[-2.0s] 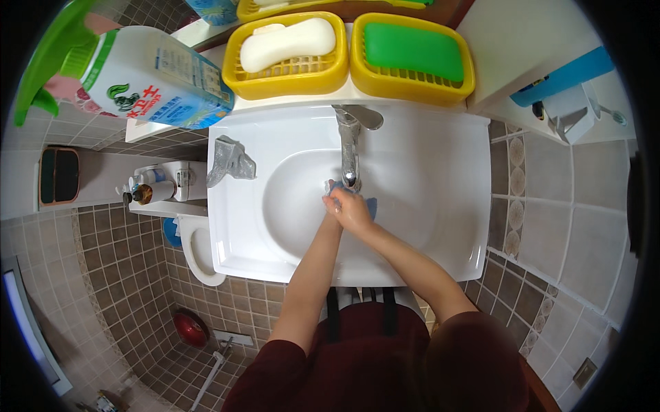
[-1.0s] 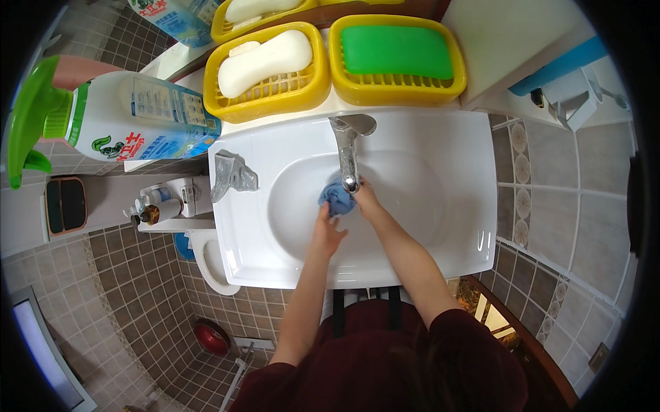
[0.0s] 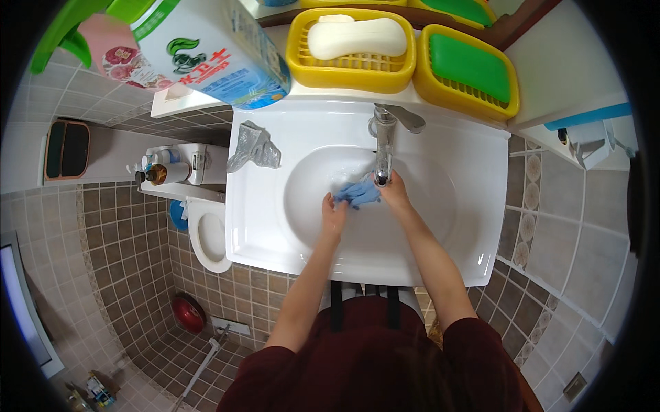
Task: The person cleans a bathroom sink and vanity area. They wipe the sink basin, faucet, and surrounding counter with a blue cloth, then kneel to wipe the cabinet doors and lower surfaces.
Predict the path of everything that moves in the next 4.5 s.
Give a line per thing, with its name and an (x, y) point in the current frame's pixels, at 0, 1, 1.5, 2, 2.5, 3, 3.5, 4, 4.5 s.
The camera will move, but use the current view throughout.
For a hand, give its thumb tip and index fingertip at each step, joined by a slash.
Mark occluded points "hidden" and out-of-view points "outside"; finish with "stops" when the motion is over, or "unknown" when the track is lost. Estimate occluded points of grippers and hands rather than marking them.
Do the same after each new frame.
blue cloth: (358, 193) (373, 191) (350, 193) (377, 208) (363, 192) (315, 144) (294, 153) (304, 229) (399, 228)
gray cloth: (254, 147) (254, 147) (254, 147) (254, 147) (261, 149) (338, 201) (336, 195) stops
left hand: (349, 199)/(336, 190) (382, 186)/(375, 178) (351, 187)/(358, 187) (343, 191)/(347, 193) (265, 149)/(261, 142) (324, 222)/(317, 205) (280, 246)/(274, 235) (253, 245)/(249, 234) (349, 223)/(348, 215)
right hand: (374, 178)/(375, 177) (386, 182)/(376, 181) (367, 185)/(364, 187) (381, 197)/(388, 191) (371, 187)/(369, 175) (316, 137)/(321, 122) (264, 158)/(247, 152) (280, 260)/(271, 259) (402, 225)/(392, 219)

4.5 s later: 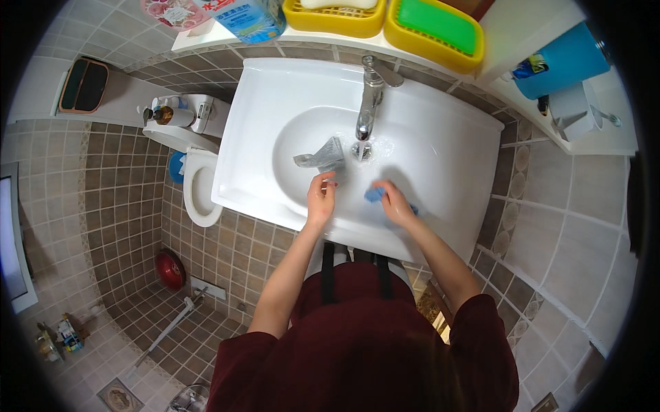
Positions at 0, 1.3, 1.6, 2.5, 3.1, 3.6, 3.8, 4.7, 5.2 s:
blue cloth: (379, 197) (392, 176) (393, 178) (389, 162) (395, 159) (354, 127) (382, 130) (453, 146) (416, 201)
gray cloth: (323, 157) (323, 157) (323, 157) (323, 157) (325, 157) (368, 170) stops
left hand: (330, 181)/(331, 175) (337, 176)/(340, 175) (333, 176)/(336, 175) (368, 158)/(375, 149) (340, 170)/(338, 155) (336, 178)/(339, 169) (335, 170)/(337, 162) (360, 157)/(360, 150) (362, 178)/(372, 164)
right hand: (383, 194)/(374, 186) (409, 197)/(408, 195) (409, 200)/(409, 199) (405, 171)/(408, 169) (405, 154)/(414, 152) (346, 125)/(347, 116) (393, 121)/(392, 115) (468, 175)/(482, 171) (380, 205)/(383, 201)

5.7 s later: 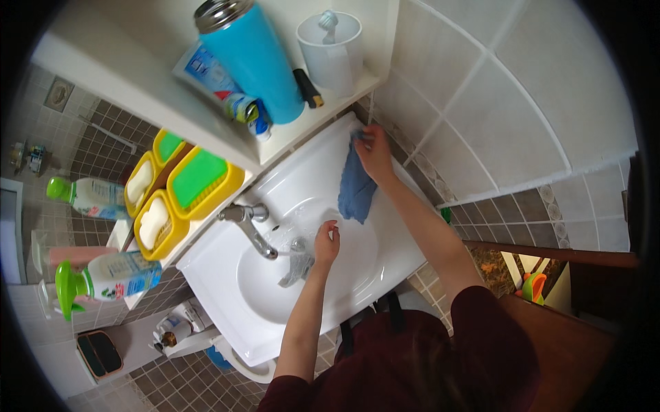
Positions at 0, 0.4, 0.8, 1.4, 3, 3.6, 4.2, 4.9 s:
blue cloth: (356, 183) (354, 175) (374, 181) (391, 213) (285, 254) (303, 256) (294, 279) (295, 287)
left hand: (336, 231)/(335, 224) (352, 213)/(348, 199) (357, 209)/(360, 198) (371, 225)/(379, 221) (290, 258)/(276, 249) (307, 254)/(294, 248) (289, 270)/(298, 264) (271, 269)/(282, 273)
right hand: (355, 149)/(357, 138) (352, 151)/(356, 133) (407, 195)/(408, 187) (413, 219)/(418, 200) (284, 238)/(281, 242) (294, 241)/(287, 248) (296, 258)/(300, 261) (286, 272)/(282, 265)

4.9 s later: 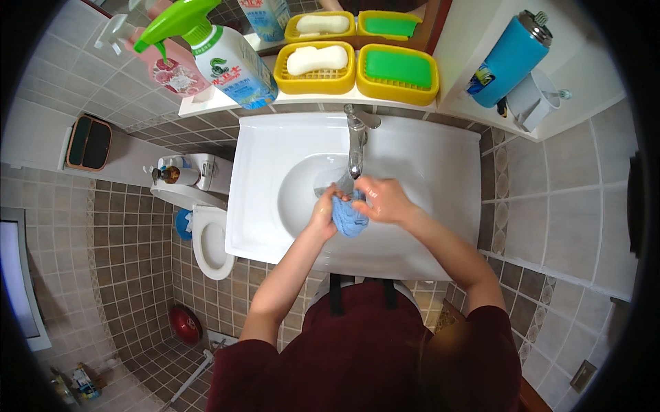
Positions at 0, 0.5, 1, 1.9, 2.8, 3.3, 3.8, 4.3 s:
blue cloth: (349, 215) (352, 202) (379, 235) (406, 206) (443, 207) outside (431, 128) (468, 127)
left hand: (335, 186)/(343, 196) (346, 187)/(338, 183) (385, 174)/(392, 175) (397, 205)/(393, 195) (417, 174)/(410, 159) (500, 45)/outside (423, 170)/(419, 143) (466, 134)/(469, 105)
right hand: (360, 197)/(361, 189) (378, 171)/(376, 161) (376, 229)/(385, 224) (417, 209)/(423, 192) (469, 178)/(462, 167) unknown

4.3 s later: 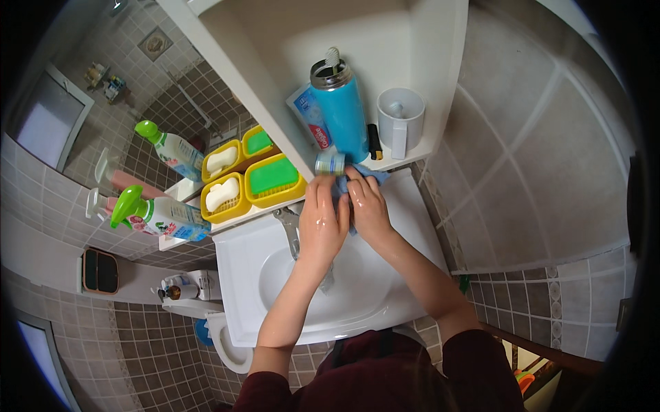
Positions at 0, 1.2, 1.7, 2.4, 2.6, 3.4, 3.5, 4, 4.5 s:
blue cloth: (357, 186) (393, 180) (376, 191) (352, 188) (335, 207) (340, 243) (334, 254) (316, 289) (293, 242)
yellow soap dish with green soap: (274, 180) (274, 180) (274, 180) (274, 180) (274, 180) (258, 247) (257, 279) (241, 312) (226, 315)
small rolled-up toothpaste tube: (330, 163) (324, 142) (323, 143) (324, 154) stops
left hand: (344, 200)/(330, 177) (327, 162)/(318, 146) (333, 168)/(326, 163) (318, 206)/(313, 199) (285, 225)/(279, 220) (268, 274)/(258, 264) (265, 302)/(254, 293) (258, 318)/(247, 316) (238, 231)/(229, 215)
right hand: (351, 196)/(349, 188) (400, 179)/(400, 171) (379, 193)/(378, 185) (334, 205)/(332, 200) (330, 219)/(330, 212) (348, 237)/(341, 229) (342, 246)/(336, 240) (324, 281)/(316, 276) (298, 230)/(286, 220)

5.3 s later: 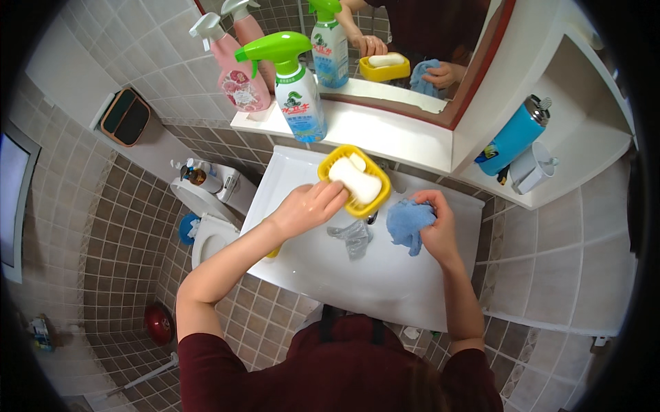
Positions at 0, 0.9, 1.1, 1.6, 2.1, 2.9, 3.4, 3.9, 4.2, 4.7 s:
blue cloth: (409, 224) (394, 239) (409, 212) (388, 137) (361, 128) (362, 128) (360, 127) (359, 128) (349, 154) (279, 296)
yellow soap dish with white soap: (354, 180) (287, 192) stops
white spray bottle with green trigger: (298, 99) (298, 99) (298, 99) (237, 161) (243, 203) (265, 206) stops
pink spray bottle: (241, 78) (241, 78) (241, 78) (241, 78) (241, 78) (241, 78) (241, 78) (205, 104) (163, 241) (226, 302)
left hand: (329, 203)/(340, 193) (305, 183)/(292, 179) (302, 149)/(275, 132) (256, 170)/(228, 152) (260, 208)/(245, 201) (274, 226)/(247, 202) (228, 67)/(206, 57) (166, 80)/(162, 83) (135, 233)/(127, 229) (216, 306)/(207, 299)
right hand: (417, 216)/(416, 202) (404, 233)/(408, 221) (422, 215)/(428, 199) (383, 149)/(391, 127) (360, 140)/(363, 117) (357, 141)/(363, 117) (358, 142)/(363, 117) (360, 141)/(363, 117) (356, 163)/(352, 145) (284, 302)/(278, 289)

